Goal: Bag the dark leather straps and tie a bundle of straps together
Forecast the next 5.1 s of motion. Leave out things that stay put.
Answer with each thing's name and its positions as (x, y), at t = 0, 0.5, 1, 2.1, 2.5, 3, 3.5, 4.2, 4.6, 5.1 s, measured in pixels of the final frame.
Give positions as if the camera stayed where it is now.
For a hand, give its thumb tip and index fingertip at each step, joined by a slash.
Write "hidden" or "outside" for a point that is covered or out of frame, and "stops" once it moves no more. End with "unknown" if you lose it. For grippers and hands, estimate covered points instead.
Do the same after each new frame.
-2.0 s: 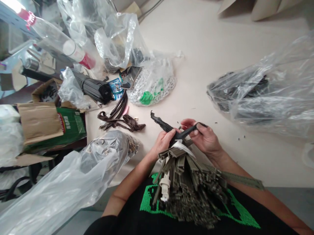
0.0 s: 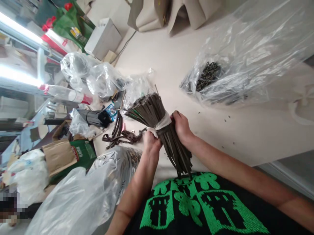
bundle of dark leather straps: (164, 132) (173, 145) (175, 143) (172, 149) (174, 147) (181, 157) stops
black fabric tie strip: (165, 129) (170, 138) (173, 139) (173, 146) (171, 146) (172, 149) (174, 148) (173, 152) (173, 150) (174, 149)
left hand: (154, 121)/(159, 121) (154, 139)/(157, 144) (155, 143)/(158, 151) (170, 149)/(172, 142) (174, 157)/(171, 163) (172, 158)/(178, 158) (175, 159)/(180, 155) (173, 158)/(179, 154) (174, 155)/(178, 153) (175, 155)/(180, 152)
right hand: (172, 112)/(171, 121) (186, 125)/(186, 132) (182, 124)/(185, 133) (176, 148)/(175, 148) (171, 156)/(172, 157) (172, 141)/(168, 136) (155, 119)/(158, 120) (159, 133)/(165, 134) (162, 134)/(169, 135) (161, 127)/(161, 125)

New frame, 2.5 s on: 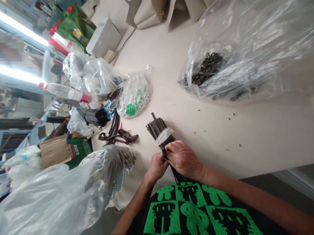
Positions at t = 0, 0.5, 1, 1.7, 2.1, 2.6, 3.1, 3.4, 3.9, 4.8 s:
bundle of dark leather straps: (170, 147) (176, 158) (178, 159) (177, 161) (178, 161) (179, 160) (172, 171) (174, 172) (172, 174) (171, 166)
black fabric tie strip: (166, 145) (168, 149) (171, 148) (169, 152) (169, 150) (170, 149) (163, 155) (165, 156) (165, 159) (166, 155)
left hand: (170, 158)/(167, 164) (166, 158)/(174, 159) (171, 160)/(177, 156) (169, 159)/(175, 155) (169, 156)/(175, 154) (171, 156)/(176, 153) (163, 161)/(169, 157) (163, 164)/(167, 160) (154, 160)/(163, 158) (147, 163)/(155, 170)
right hand: (164, 156)/(167, 157) (167, 140)/(163, 135) (149, 115)/(153, 117) (154, 131)/(160, 132) (158, 132)/(164, 133) (157, 125)/(157, 122) (166, 160)/(162, 155) (166, 160)/(166, 157) (172, 162)/(174, 159) (176, 147)/(178, 150)

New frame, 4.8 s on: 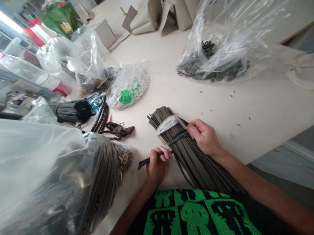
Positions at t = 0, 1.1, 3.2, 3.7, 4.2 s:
bundle of dark leather straps: (186, 150) (180, 145) (163, 133) (166, 135) (169, 136)
black fabric tie strip: (177, 138) (175, 139) hidden hidden (188, 131)
right hand: (189, 126)/(189, 131) (192, 148)/(192, 154) unknown

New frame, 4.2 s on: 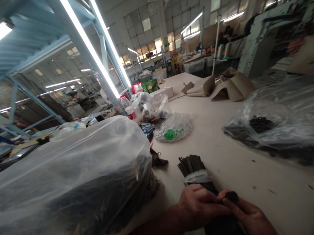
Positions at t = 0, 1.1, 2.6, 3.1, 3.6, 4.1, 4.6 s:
bundle of dark leather straps: (204, 189) outside (219, 201) (215, 197) outside outside outside
black fabric tie strip: (230, 196) (224, 202) (246, 223) (236, 218) (226, 213) (225, 218) (221, 217)
left hand: (228, 215)/(229, 210) (220, 206)/(217, 222) unknown
right hand: (223, 198)/(218, 201) (236, 188)/(235, 208) (244, 218)/(235, 225) outside/(227, 227) (241, 215)/(233, 214) outside (231, 219)/(229, 225)

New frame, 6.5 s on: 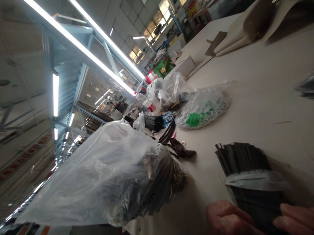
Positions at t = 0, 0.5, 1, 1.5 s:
black fabric tie strip: hidden (265, 213) outside (298, 176)

